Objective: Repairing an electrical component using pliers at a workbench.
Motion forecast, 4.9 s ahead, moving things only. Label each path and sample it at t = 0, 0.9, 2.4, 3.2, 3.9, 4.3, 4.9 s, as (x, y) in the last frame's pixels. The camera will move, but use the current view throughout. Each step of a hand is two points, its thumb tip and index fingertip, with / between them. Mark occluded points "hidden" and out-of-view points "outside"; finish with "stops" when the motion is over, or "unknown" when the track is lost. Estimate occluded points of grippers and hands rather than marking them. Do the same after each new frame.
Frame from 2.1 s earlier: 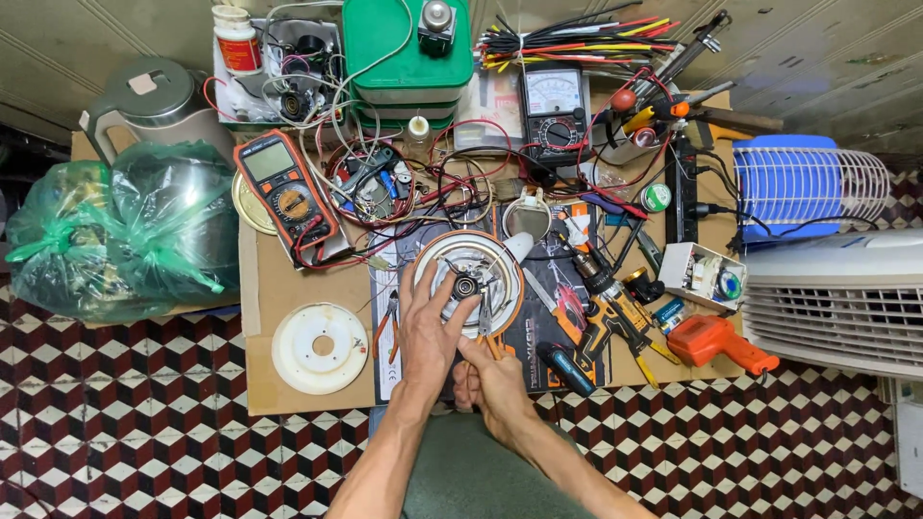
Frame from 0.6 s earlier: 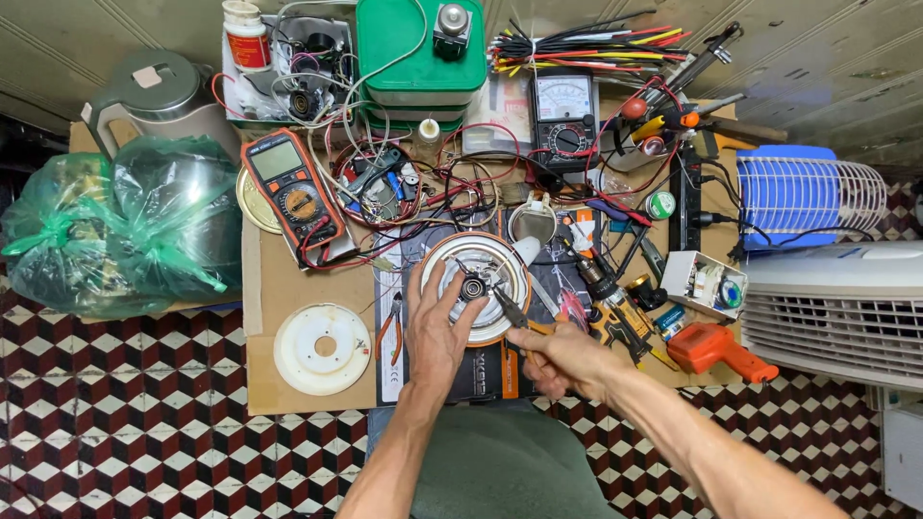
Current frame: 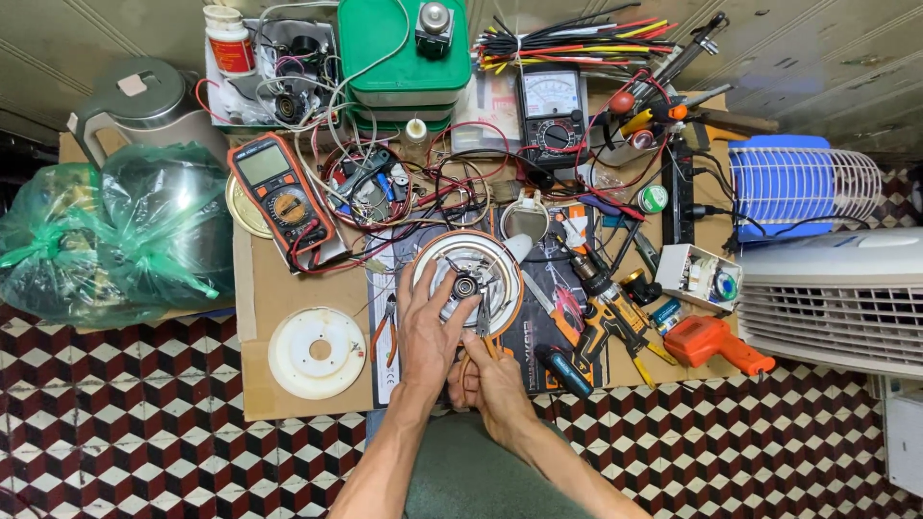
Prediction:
orange-handled long-nose pliers: (483, 336) (530, 305) (534, 315) (530, 313) (520, 316) (516, 316) (506, 322)
right hand: (471, 333)/(459, 359) (526, 312)/(539, 327) (536, 313)/(537, 339) (534, 311)/(532, 336) (527, 320)/(528, 344) (520, 320)/(530, 344) (500, 330)/(518, 355)

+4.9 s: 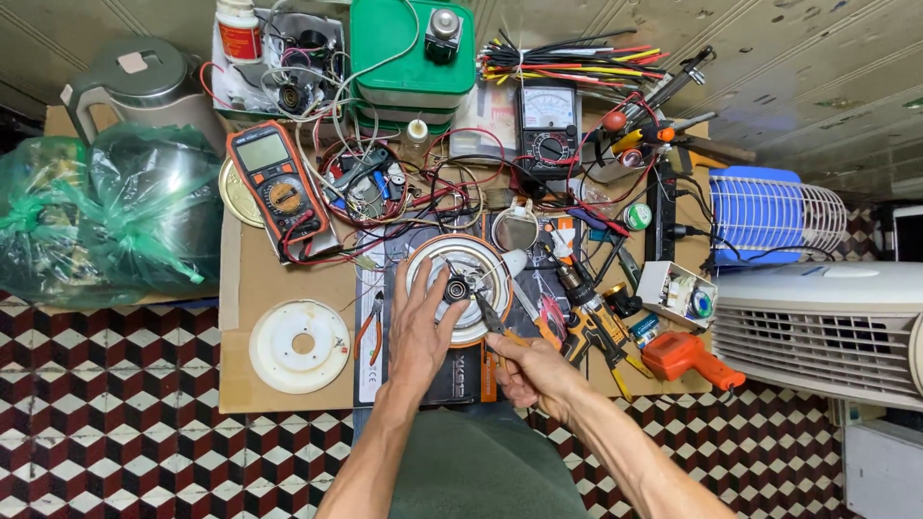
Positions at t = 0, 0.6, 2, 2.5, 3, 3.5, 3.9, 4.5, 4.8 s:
orange electric kettle with open base: (459, 290) (458, 283) (468, 268) (473, 268) (480, 275) (484, 286) (480, 292) (462, 301) (450, 316)
orange-handled long-nose pliers: (498, 329) (499, 329) (499, 318) (499, 320) (484, 329) (471, 334) (480, 352) (521, 331) (516, 334)
left hand: (463, 304)/(444, 270) (460, 294)/(449, 257) (468, 297)/(449, 263) (465, 299)/(450, 260) (463, 299)/(448, 260) (459, 300)/(445, 260) (460, 300)/(445, 261) (438, 289)/(452, 254) (469, 317)/(412, 281)
right hand: (491, 336)/(508, 362) (501, 330)/(489, 356) (500, 321)/(506, 355) (495, 328)/(507, 353) (482, 334)/(476, 352) (465, 336)/(459, 353) (480, 361)/(464, 374) (526, 322)/(505, 324) (516, 329)/(500, 333)

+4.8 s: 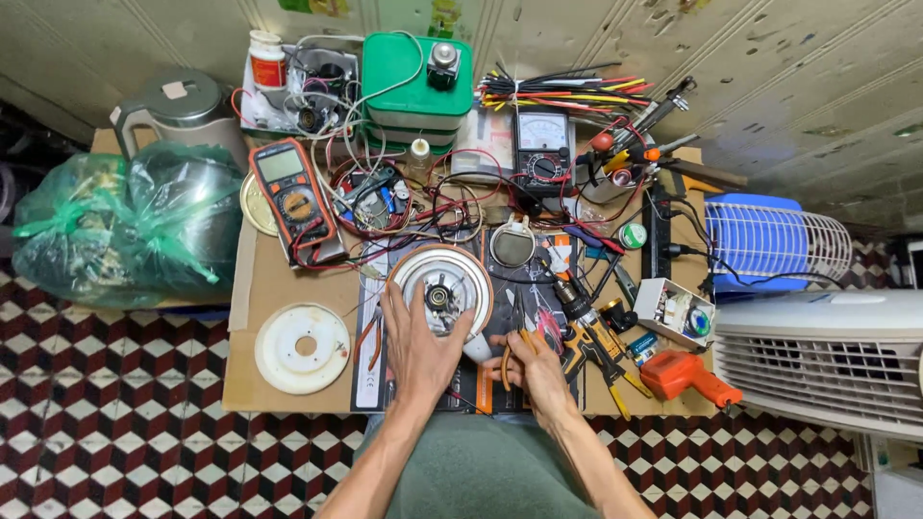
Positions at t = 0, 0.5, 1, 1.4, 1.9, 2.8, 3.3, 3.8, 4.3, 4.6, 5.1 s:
orange electric kettle with open base: (440, 296) (485, 301) (485, 301) (485, 301) (415, 349) (501, 306) (497, 299) stops
orange-handled long-nose pliers: (516, 337) (549, 326) (552, 327) (586, 329) (565, 328) (540, 334) (524, 337) (514, 326) (516, 319) stops
left hand: (469, 317)/(416, 281) (433, 388)/(400, 394) (415, 385)/(403, 392) (468, 406)/(464, 405) (414, 365)/(353, 366) (463, 345)/(451, 284) (474, 319)/(443, 279) (479, 318)/(435, 276) (484, 331)/(391, 279) (481, 334)/(399, 273) (481, 336)/(400, 273)
right hand: (515, 331)/(500, 337) (550, 319)/(535, 330) (557, 322)/(535, 328) (591, 323)/(572, 326) (563, 331)/(548, 340) (540, 342)/(529, 356) (524, 345)/(521, 361) (518, 330)/(515, 348) (521, 321)/(517, 338) (526, 317)/(522, 335) (523, 314)/(521, 332)

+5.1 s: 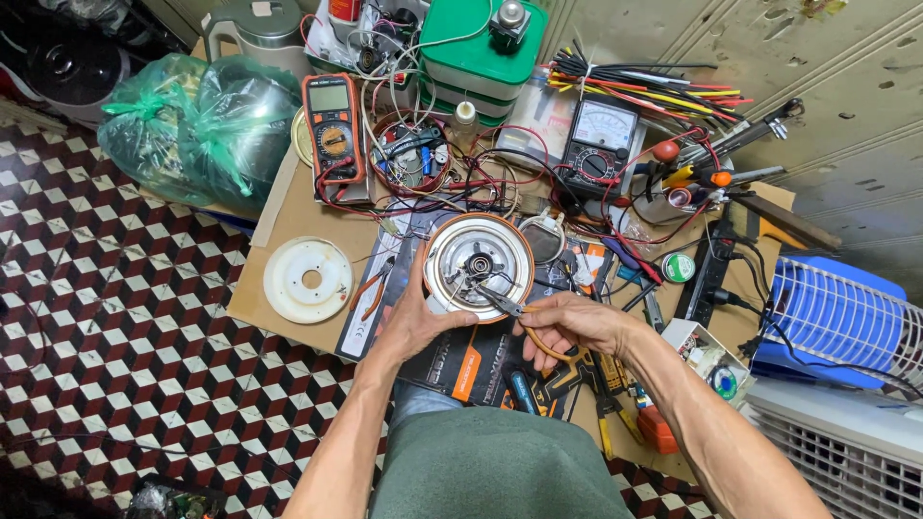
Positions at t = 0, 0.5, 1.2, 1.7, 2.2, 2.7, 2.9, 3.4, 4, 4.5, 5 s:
orange-handled long-nose pliers: (521, 314) (499, 323) (518, 318) (500, 330) (510, 321) (490, 332) (507, 322) (517, 322) (500, 320) (500, 323) (521, 319)
left hand: (476, 323)/(420, 241) (474, 322)/(419, 241) (481, 325)/(427, 240) (475, 328)/(425, 244) (482, 342)/(418, 242) (479, 336)/(420, 243) stops
right hand: (525, 315)/(519, 333) (500, 329)/(493, 349) (523, 316)/(521, 337) (507, 328)/(491, 344) (515, 324)/(513, 348) (496, 333)/(480, 344) (514, 322)/(502, 342) (523, 324)/(520, 349) (504, 325)/(499, 348) (505, 327)/(489, 348) (528, 321)/(525, 347)

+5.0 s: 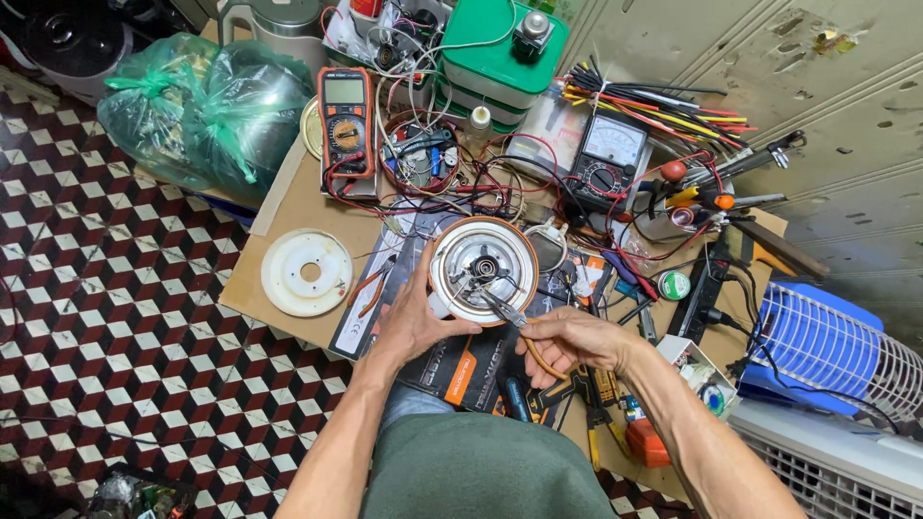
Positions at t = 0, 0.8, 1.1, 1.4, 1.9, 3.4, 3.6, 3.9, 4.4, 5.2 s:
orange-handled long-nose pliers: (521, 323) (484, 328) (493, 329) (516, 315) (475, 334) hidden hidden hidden hidden hidden
left hand: (476, 336)/(423, 240) (475, 333)/(427, 240) (477, 332)/(424, 239) (477, 333)/(424, 237) (471, 329)/(423, 238) (489, 319)/(403, 265) (489, 320)/(406, 268) stops
right hand: (528, 325)/(523, 351) (477, 337)/(466, 358) (499, 329)/(480, 348) (522, 318)/(518, 342) (477, 335)/(455, 351) (535, 313)/(540, 300) (495, 303)/(500, 291) (480, 296)/(487, 284) stops

